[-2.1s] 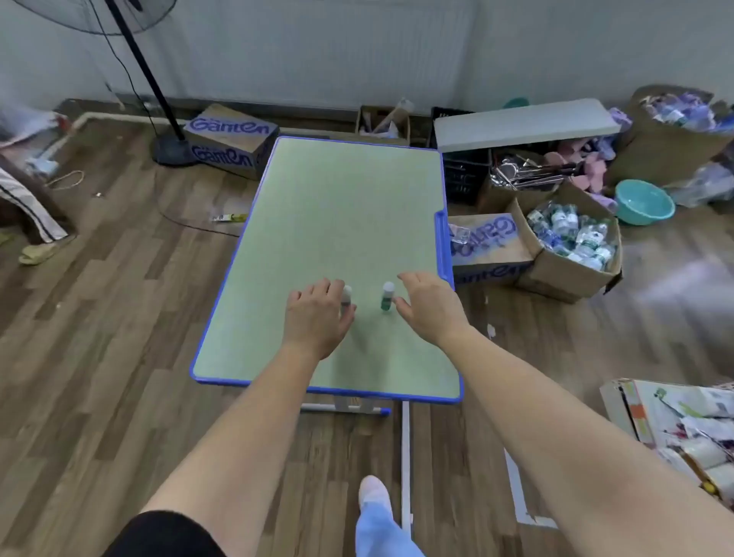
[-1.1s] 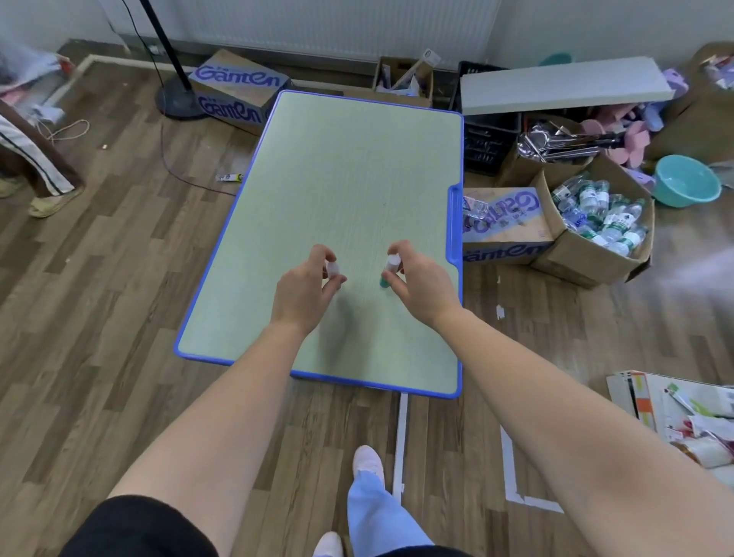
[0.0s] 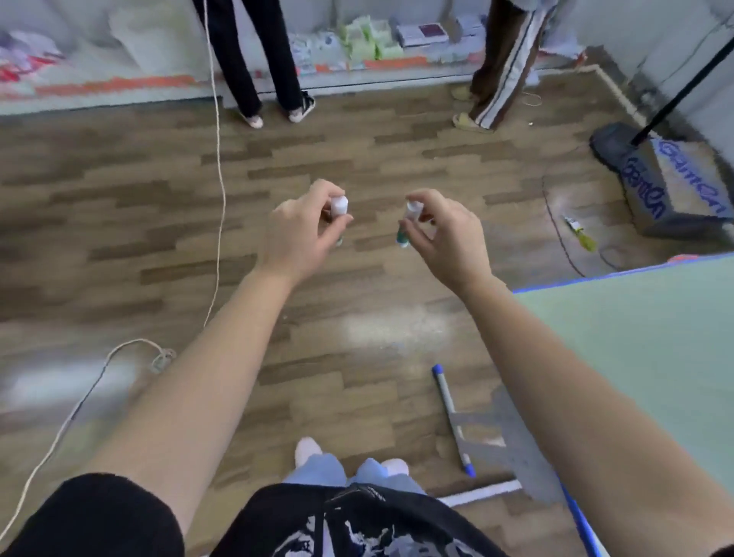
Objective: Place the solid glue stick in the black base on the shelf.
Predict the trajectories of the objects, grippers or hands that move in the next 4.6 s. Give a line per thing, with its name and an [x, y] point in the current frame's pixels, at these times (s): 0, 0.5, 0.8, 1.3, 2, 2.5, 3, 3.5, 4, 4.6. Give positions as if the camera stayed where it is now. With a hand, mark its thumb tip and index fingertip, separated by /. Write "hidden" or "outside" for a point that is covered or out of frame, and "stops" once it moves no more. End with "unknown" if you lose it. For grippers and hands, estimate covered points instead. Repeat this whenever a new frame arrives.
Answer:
green and white glue stick: [339, 216] [51, 238] outside outside outside outside outside outside outside outside
green and white glue stick: [409, 223] [145, 205] [75, 165] [34, 51] outside outside outside outside outside outside
left hand: [346, 217]/[337, 199] [62, 231]/[43, 219] outside outside outside outside outside outside outside outside
right hand: [406, 222]/[412, 204] [145, 202]/[140, 181] [69, 160]/[67, 142] [31, 45]/[26, 31] outside outside outside outside outside outside

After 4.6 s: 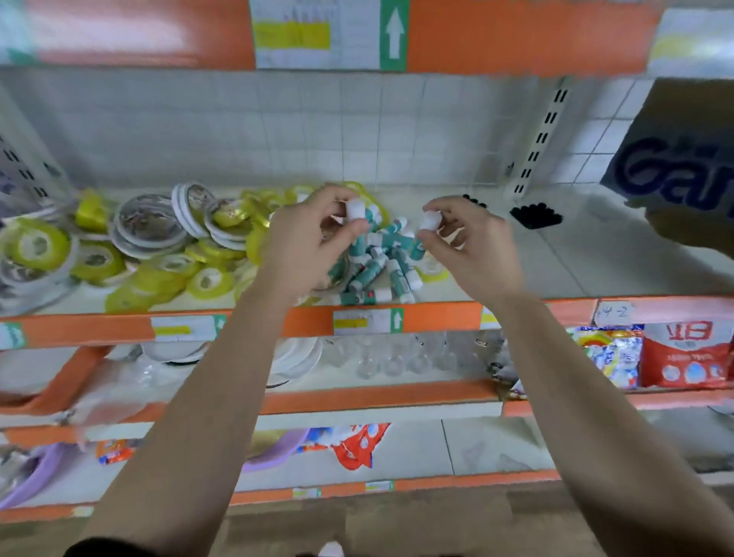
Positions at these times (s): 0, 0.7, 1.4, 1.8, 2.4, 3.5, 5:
green and white glue stick: [357, 224] [452, 205] [463, 194] [467, 194] [456, 185] stops
green and white glue stick: [425, 233] [514, 216] [522, 210] [518, 206] [516, 201] [516, 204] [515, 187]
left hand: [367, 221]/[354, 201] [460, 198]/[457, 183] [462, 180]/[478, 165] [480, 188]/[470, 178] [472, 177]/[456, 165] [462, 180]/[454, 172] [452, 203]/[435, 184]
right hand: [424, 231]/[426, 212] [521, 214]/[516, 205] [513, 201]/[519, 195] [512, 200]/[517, 191] [511, 196]/[511, 186] [511, 201]/[510, 189] [513, 182]/[515, 170]

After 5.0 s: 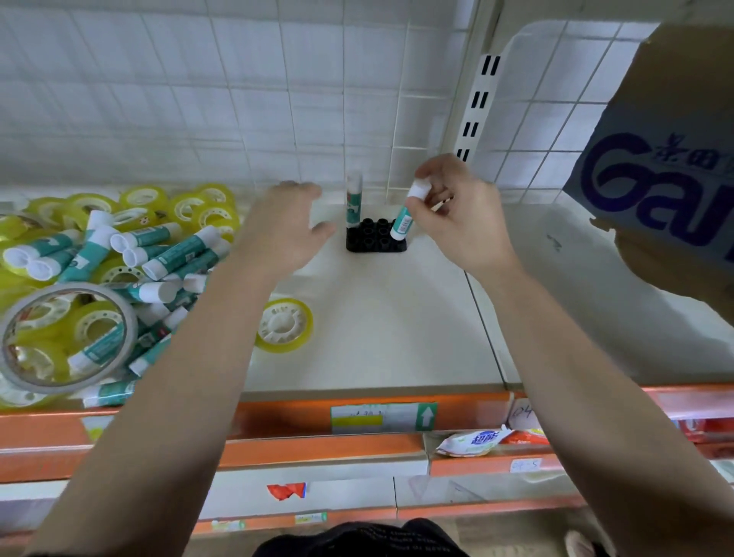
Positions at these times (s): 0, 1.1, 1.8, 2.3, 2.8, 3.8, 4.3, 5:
green and white glue stick: [409, 209] [369, 201] stops
green and white glue stick: hidden [218, 282] [218, 282] [218, 282] [218, 282] [239, 289] [242, 279] [291, 254]
left hand: [333, 224]/[316, 194] [341, 266]/[334, 257] [342, 266]/[335, 254] [344, 265]/[336, 253] [343, 263]/[333, 252] [132, 280]/[134, 268] [113, 295]/[123, 277] [193, 231]/[196, 215]
right hand: [414, 198]/[418, 180] [371, 173]/[378, 172] [364, 176]/[372, 168] [374, 180]/[377, 175] [369, 201]/[368, 175] [214, 297]/[211, 289] [218, 289]/[215, 267] [274, 253]/[264, 223]

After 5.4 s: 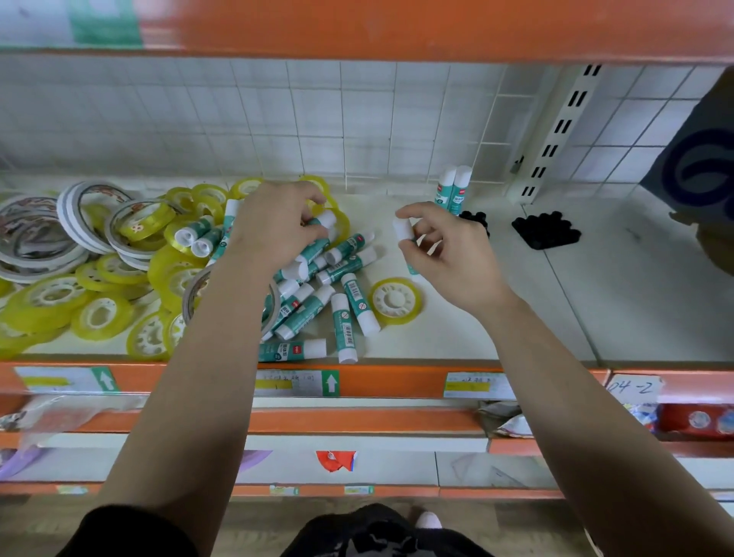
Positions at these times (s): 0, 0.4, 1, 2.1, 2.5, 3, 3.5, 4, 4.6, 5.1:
green and white glue stick: [407, 242] [438, 235] [507, 232] [475, 192] [472, 196] [471, 194] [471, 194] hidden hidden [475, 194]
green and white glue stick: [318, 227] [362, 214] [442, 220] [433, 227] [432, 227] [433, 226] [438, 228] [499, 183] [494, 185] [486, 191]
left hand: [330, 230]/[323, 200] [356, 198]/[387, 157] [452, 202]/[467, 167] [439, 215]/[438, 195] [440, 213]/[438, 193] [440, 212]/[440, 194] [445, 215]/[441, 197] [514, 169]/[504, 149] [510, 173]/[498, 157] [501, 181]/[489, 168]
right hand: [404, 241]/[399, 215] [437, 231]/[434, 203] [509, 212]/[513, 195] [487, 179]/[486, 163] [480, 182]/[478, 167] [477, 186]/[473, 168] [476, 187]/[474, 159] [524, 214]/[511, 205] [534, 230]/[520, 229] [537, 232]/[526, 229]

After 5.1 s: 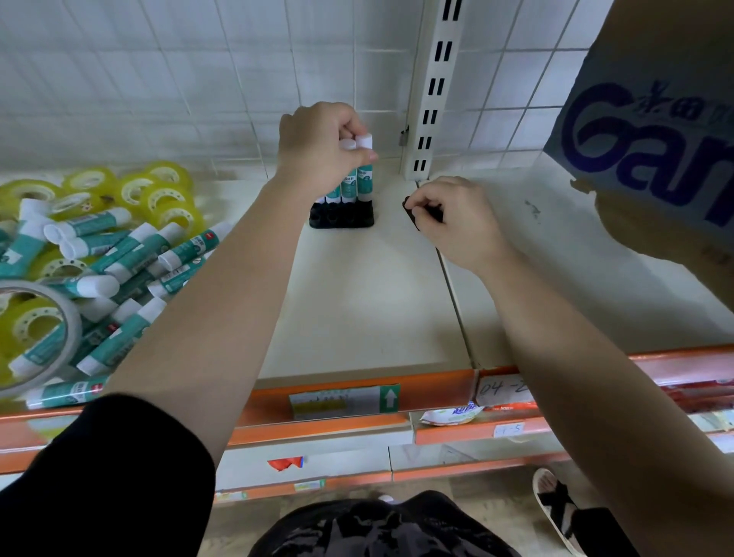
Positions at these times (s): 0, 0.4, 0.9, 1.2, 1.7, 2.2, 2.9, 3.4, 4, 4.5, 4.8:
green and white glue stick: [193, 247] [193, 247] [193, 247] [193, 247] [193, 247] [191, 253] [274, 223] [315, 227] [344, 231] [356, 202] [347, 198]
green and white glue stick: [178, 279] [178, 279] [178, 279] [178, 279] [178, 279] [178, 279] [207, 262] [230, 250] [256, 233] [284, 210] [279, 208]
left hand: [377, 156]/[363, 141] [383, 170]/[365, 149] [385, 172]/[366, 131] [269, 182]/[264, 154] [98, 265]/[99, 251] [120, 276]/[125, 265] [215, 252]/[218, 236] [232, 256]/[233, 228] [261, 212]/[246, 179] [290, 188]/[286, 181] [277, 189]/[273, 184]
right hand: [424, 212]/[412, 209] [420, 210]/[410, 209] [416, 207]/[405, 202] [367, 186]/[354, 179] [218, 245]/[206, 242] [209, 237]/[196, 232] [268, 223]/[276, 216] [307, 226]/[312, 220] [346, 221]/[337, 223] [355, 203]/[357, 200] [351, 190]/[360, 162]

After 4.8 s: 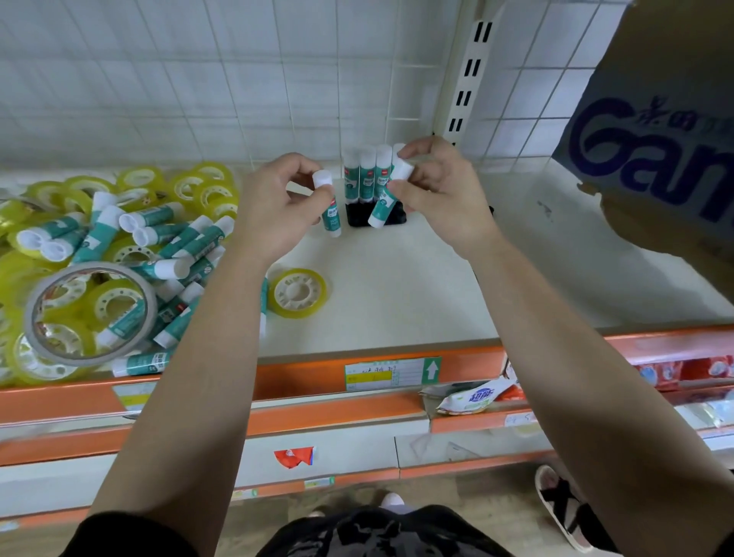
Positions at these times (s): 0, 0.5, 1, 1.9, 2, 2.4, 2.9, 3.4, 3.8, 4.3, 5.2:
green and white glue stick: [390, 194] [378, 179] [365, 179] [352, 187] [352, 187] [351, 186] [352, 184] [355, 197] stops
green and white glue stick: [328, 203] [313, 206] [308, 206] [304, 206] [303, 206] [303, 207] [308, 204] [365, 171] [376, 178] [372, 180] [371, 182]
left hand: [328, 186]/[327, 181] [312, 183]/[323, 165] [305, 184]/[315, 166] [302, 183]/[304, 165] [300, 182]/[303, 164] [302, 185]/[304, 168] [306, 186]/[308, 169] [364, 152]/[364, 141] [377, 159]/[377, 146] [377, 166]/[373, 154] [382, 155]/[373, 157]
right hand: [393, 188]/[401, 163] [393, 174]/[371, 155] [365, 169]/[368, 150] [360, 162]/[363, 165] [359, 161]/[362, 168] [357, 162]/[356, 161] [360, 168]/[356, 149] [426, 208]/[414, 203] [424, 220]/[413, 218] stops

